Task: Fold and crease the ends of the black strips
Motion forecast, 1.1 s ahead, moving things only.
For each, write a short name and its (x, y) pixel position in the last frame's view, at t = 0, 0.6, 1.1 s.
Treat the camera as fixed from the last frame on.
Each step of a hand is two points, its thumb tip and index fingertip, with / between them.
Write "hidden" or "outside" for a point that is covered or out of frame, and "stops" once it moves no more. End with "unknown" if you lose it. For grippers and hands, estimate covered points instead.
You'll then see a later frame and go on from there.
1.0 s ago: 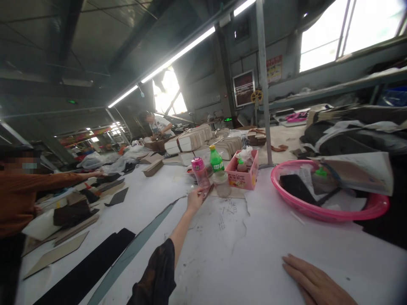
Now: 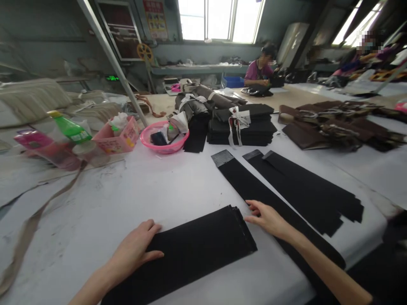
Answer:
stack of black strips: (184, 252) (185, 263) (200, 272)
left hand: (161, 250)/(161, 232) (165, 255)/(171, 229) (152, 278)/(149, 281)
right hand: (244, 216)/(244, 202) (236, 239)/(237, 235) (254, 255)/(252, 234)

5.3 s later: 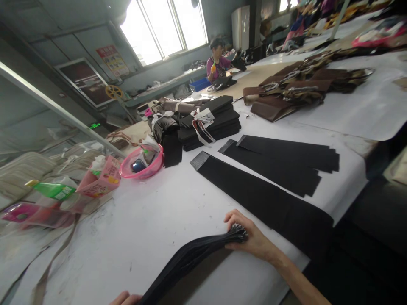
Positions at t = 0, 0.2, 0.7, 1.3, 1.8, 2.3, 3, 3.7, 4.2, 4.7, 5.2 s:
stack of black strips: (181, 263) (178, 271) (182, 288) (187, 277) (189, 277) (188, 278) (184, 278) (191, 277) (191, 282) stops
right hand: (226, 245)/(230, 231) (229, 252)/(232, 242) (226, 252)/(228, 230) (246, 256)/(238, 247) (245, 264)/(236, 259) (245, 249)/(243, 249) (238, 245)/(240, 255) (238, 248)/(242, 260) (247, 263)/(253, 276) (236, 257)/(238, 259) (233, 243)/(235, 257)

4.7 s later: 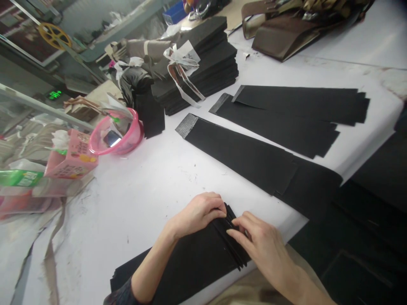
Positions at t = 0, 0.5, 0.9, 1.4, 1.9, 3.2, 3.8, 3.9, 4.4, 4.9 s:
stack of black strips: (181, 266) (180, 264) (180, 261) (179, 260) (178, 260) (174, 262) stops
left hand: (227, 213)/(226, 218) (225, 214)/(224, 217) (225, 213)/(222, 214) (221, 206)/(220, 210) (223, 217)/(220, 214) (218, 209)/(217, 212) (216, 214)/(216, 215) (216, 214)/(215, 215) (217, 214)/(211, 214) (218, 230)/(216, 227)
right hand: (233, 229)/(235, 231) (229, 218)/(232, 230) (230, 218)/(234, 231) (231, 219)/(234, 230) (231, 225)/(236, 239) (237, 229)/(238, 233) (236, 236)/(235, 230) (236, 235)/(235, 230) (233, 233)/(235, 236) (230, 232)/(229, 240)

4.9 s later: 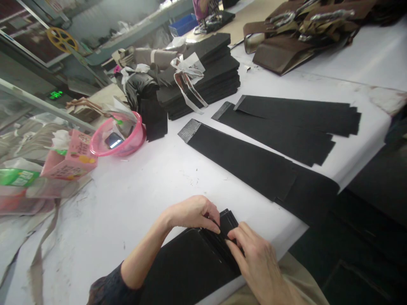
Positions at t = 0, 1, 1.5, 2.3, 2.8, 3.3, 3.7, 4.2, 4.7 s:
stack of black strips: (175, 269) (227, 212) (205, 230) (173, 278) (168, 280) (169, 276) (169, 274) (168, 272) (167, 270)
left hand: (221, 234)/(219, 232) (225, 222)/(223, 219) (229, 225)/(224, 217) (219, 215)/(220, 212) (213, 223)/(214, 211) (222, 235)/(220, 212) (219, 234)/(215, 211) (219, 222)/(223, 210) (227, 217)/(225, 221)

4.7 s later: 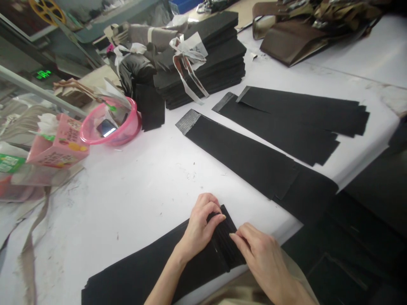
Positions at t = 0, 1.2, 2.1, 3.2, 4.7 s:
stack of black strips: (160, 263) (160, 270) (161, 271) (183, 262) (183, 262)
single black strip: hidden hidden hidden (121, 274) (119, 256)
left hand: (224, 214)/(221, 218) (198, 228)/(199, 211) (196, 253)/(193, 255) (179, 211)/(181, 200) (172, 201)/(176, 190)
right hand: (236, 233)/(240, 247) (217, 247)/(221, 252) (212, 257)/(212, 266) (187, 199)/(186, 201) (178, 176)/(162, 181)

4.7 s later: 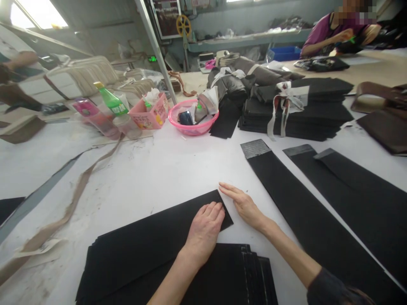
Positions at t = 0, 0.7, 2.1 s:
left hand: (218, 217)/(225, 209) (220, 217)/(227, 207) (213, 207)/(221, 196)
right hand: (234, 197)/(218, 192) (240, 223)/(225, 213) (233, 209)/(220, 203)

